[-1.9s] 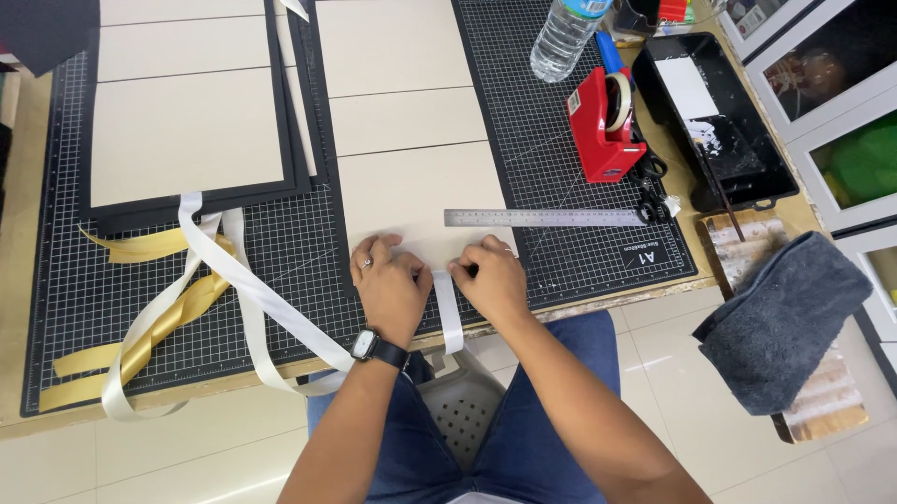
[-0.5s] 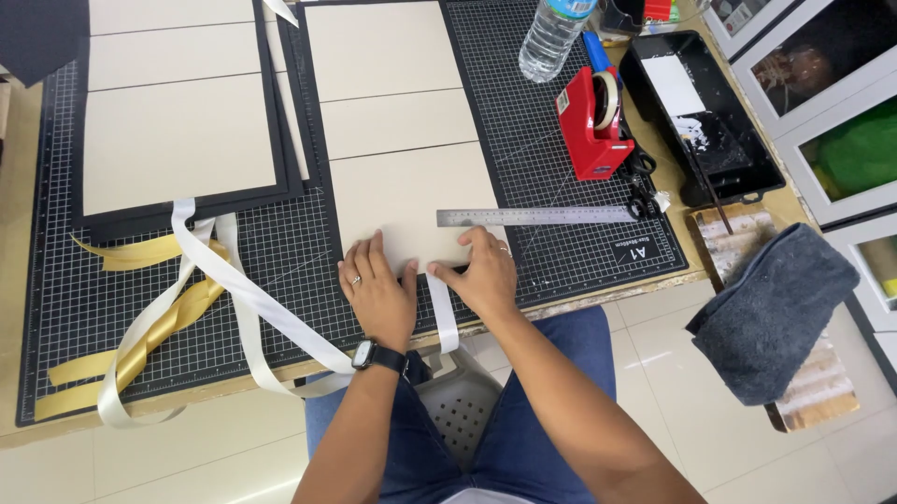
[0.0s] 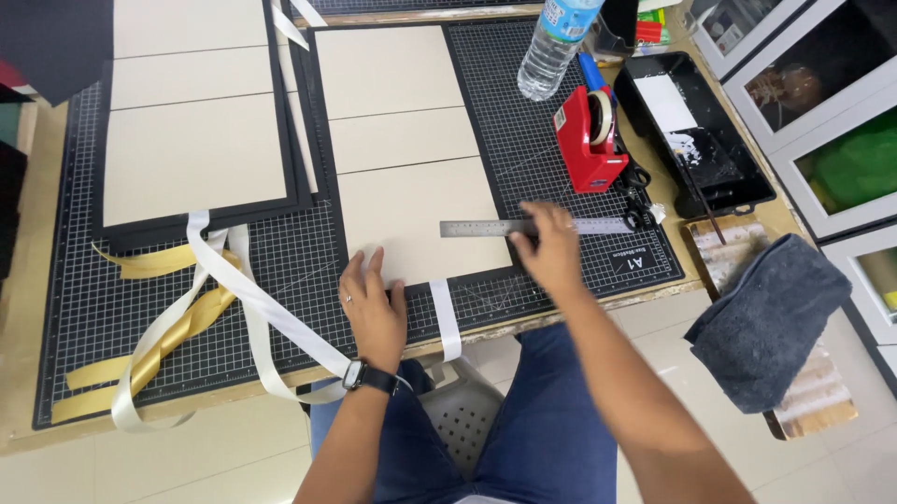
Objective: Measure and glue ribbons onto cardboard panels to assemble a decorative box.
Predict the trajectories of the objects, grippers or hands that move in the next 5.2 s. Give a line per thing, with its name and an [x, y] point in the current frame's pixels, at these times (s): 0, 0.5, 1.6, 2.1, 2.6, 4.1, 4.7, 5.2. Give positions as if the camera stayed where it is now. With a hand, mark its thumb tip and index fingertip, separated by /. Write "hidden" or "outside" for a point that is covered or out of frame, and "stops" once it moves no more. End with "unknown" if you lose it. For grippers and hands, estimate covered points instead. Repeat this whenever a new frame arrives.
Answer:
cream cardboard panel with black border and ribbon: [408, 147] [404, 137] [400, 236] [171, 423] [446, 78] [425, 146] stops
steel ruler: [537, 227] [561, 176] [537, 160] [537, 160] hidden [565, 212] [598, 216] [474, 190]
left hand: [398, 282]/[378, 250] [389, 291]/[362, 266] [320, 332]/[237, 299] outside [135, 475]/[50, 443] [429, 302]/[386, 258] [428, 297]/[382, 251] [425, 290]/[382, 253]
right hand: [511, 236]/[518, 206] [553, 202]/[562, 193] [377, 184]/[292, 186] [326, 282]/[369, 256] outside [579, 273]/[589, 260] [632, 276]/[650, 261] [526, 240]/[534, 222]

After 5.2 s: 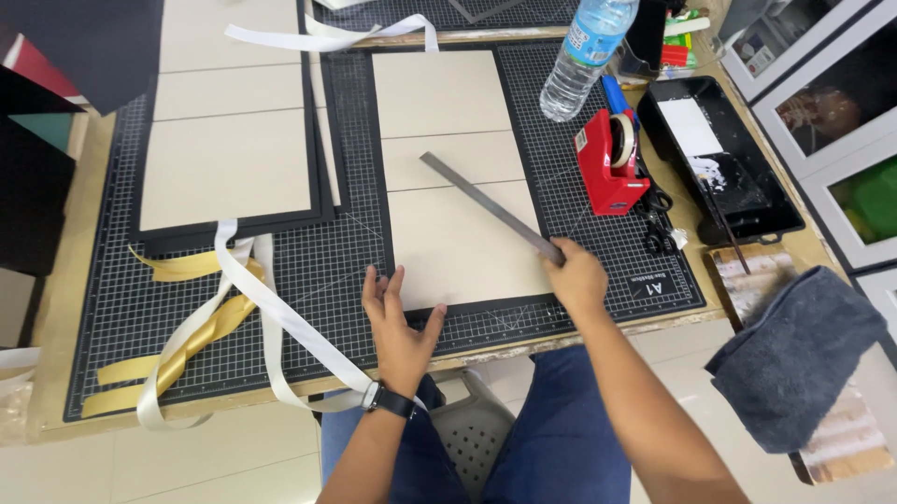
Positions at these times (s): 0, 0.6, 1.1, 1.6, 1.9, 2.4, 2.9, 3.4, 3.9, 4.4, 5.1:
steel ruler: [493, 209] [495, 244] [524, 276] [546, 277] [550, 275] [551, 275] [549, 276] [552, 276] [562, 277] stops
left hand: [441, 308]/[401, 269] [419, 310]/[386, 274] [448, 302]/[444, 264] [469, 305]/[464, 265] [473, 304]/[471, 268] [474, 307]/[473, 274] [472, 307]/[474, 274] [473, 311]/[477, 275] [480, 316]/[485, 279] stops
right hand: [544, 262]/[552, 244] [544, 277]/[555, 249] [580, 279]/[577, 251] [579, 276]/[581, 256] stops

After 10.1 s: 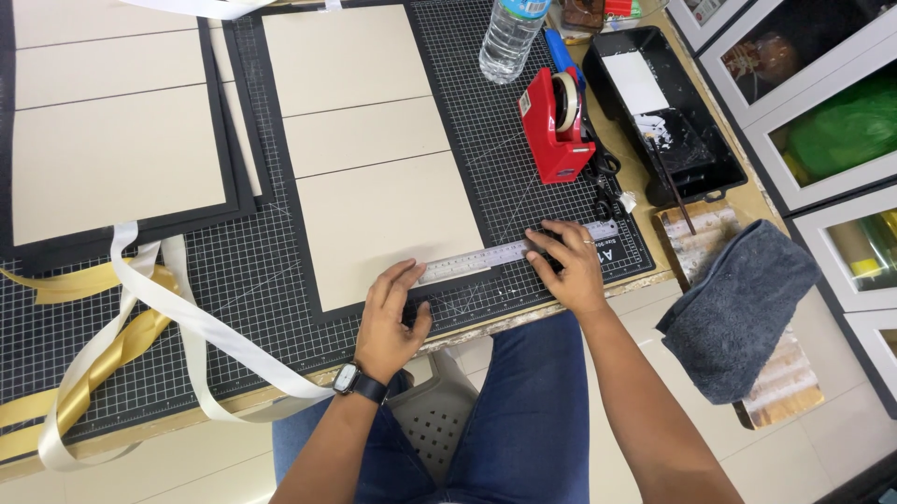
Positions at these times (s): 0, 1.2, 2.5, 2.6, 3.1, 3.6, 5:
stack of cardboard panels with ribbons: [116, 101] [116, 101] [116, 101] [116, 101] [116, 101] [114, 85] [107, 77]
left hand: [421, 304]/[424, 264] [421, 303]/[423, 263] [412, 301]/[413, 269] [380, 292]/[372, 259] outside [4, 195]/outside outside
right hand: [528, 253]/[526, 235] [527, 254]/[525, 238] [533, 250]/[535, 226] [538, 244]/[539, 224] [263, 202]/[271, 171] [216, 165]/[271, 147] [224, 163]/[275, 151]

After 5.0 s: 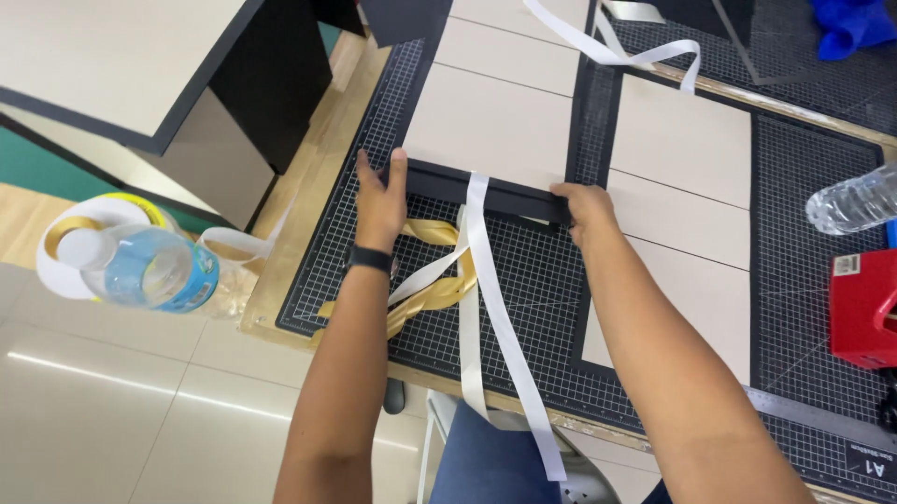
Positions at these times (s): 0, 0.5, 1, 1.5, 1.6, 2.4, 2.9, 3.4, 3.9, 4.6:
white satin ribbon strip: [238, 244] [238, 244] [257, 230] [278, 214] [310, 184] outside outside outside outside [649, 469]
left hand: [399, 148]/[361, 153] [307, 217]/[295, 214] [265, 254]/[258, 256] [278, 227]/[271, 214] [327, 205]/[330, 193] outside outside outside/[770, 500] outside/[708, 490] [664, 468]/[666, 461]
right hand: [550, 187]/[581, 191] [551, 199]/[577, 199] [591, 225]/[605, 210] [628, 269]/[632, 250] [622, 296]/[622, 273] outside outside outside/[783, 488] outside outside

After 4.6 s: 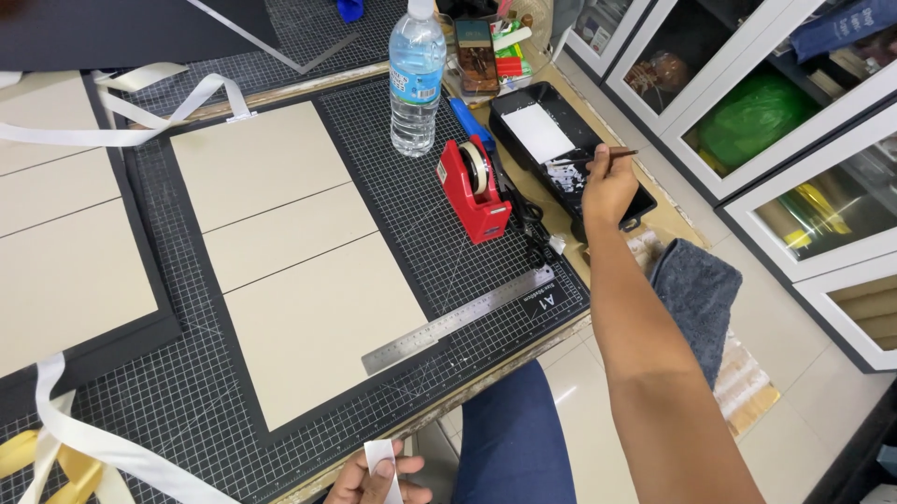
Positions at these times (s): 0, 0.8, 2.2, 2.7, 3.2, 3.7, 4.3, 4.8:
white satin ribbon strip: [383, 469] [376, 478] outside outside stops
thin dark glue brush: [594, 157] [585, 159] outside outside outside outside outside outside
left hand: [386, 461]/[400, 444] [379, 469]/[392, 448] outside/[353, 477] outside/[351, 476] outside/[348, 476] outside/[353, 479] stops
right hand: [607, 145]/[598, 155] [592, 146]/[589, 153] outside outside outside outside outside [483, 496]/[454, 492]

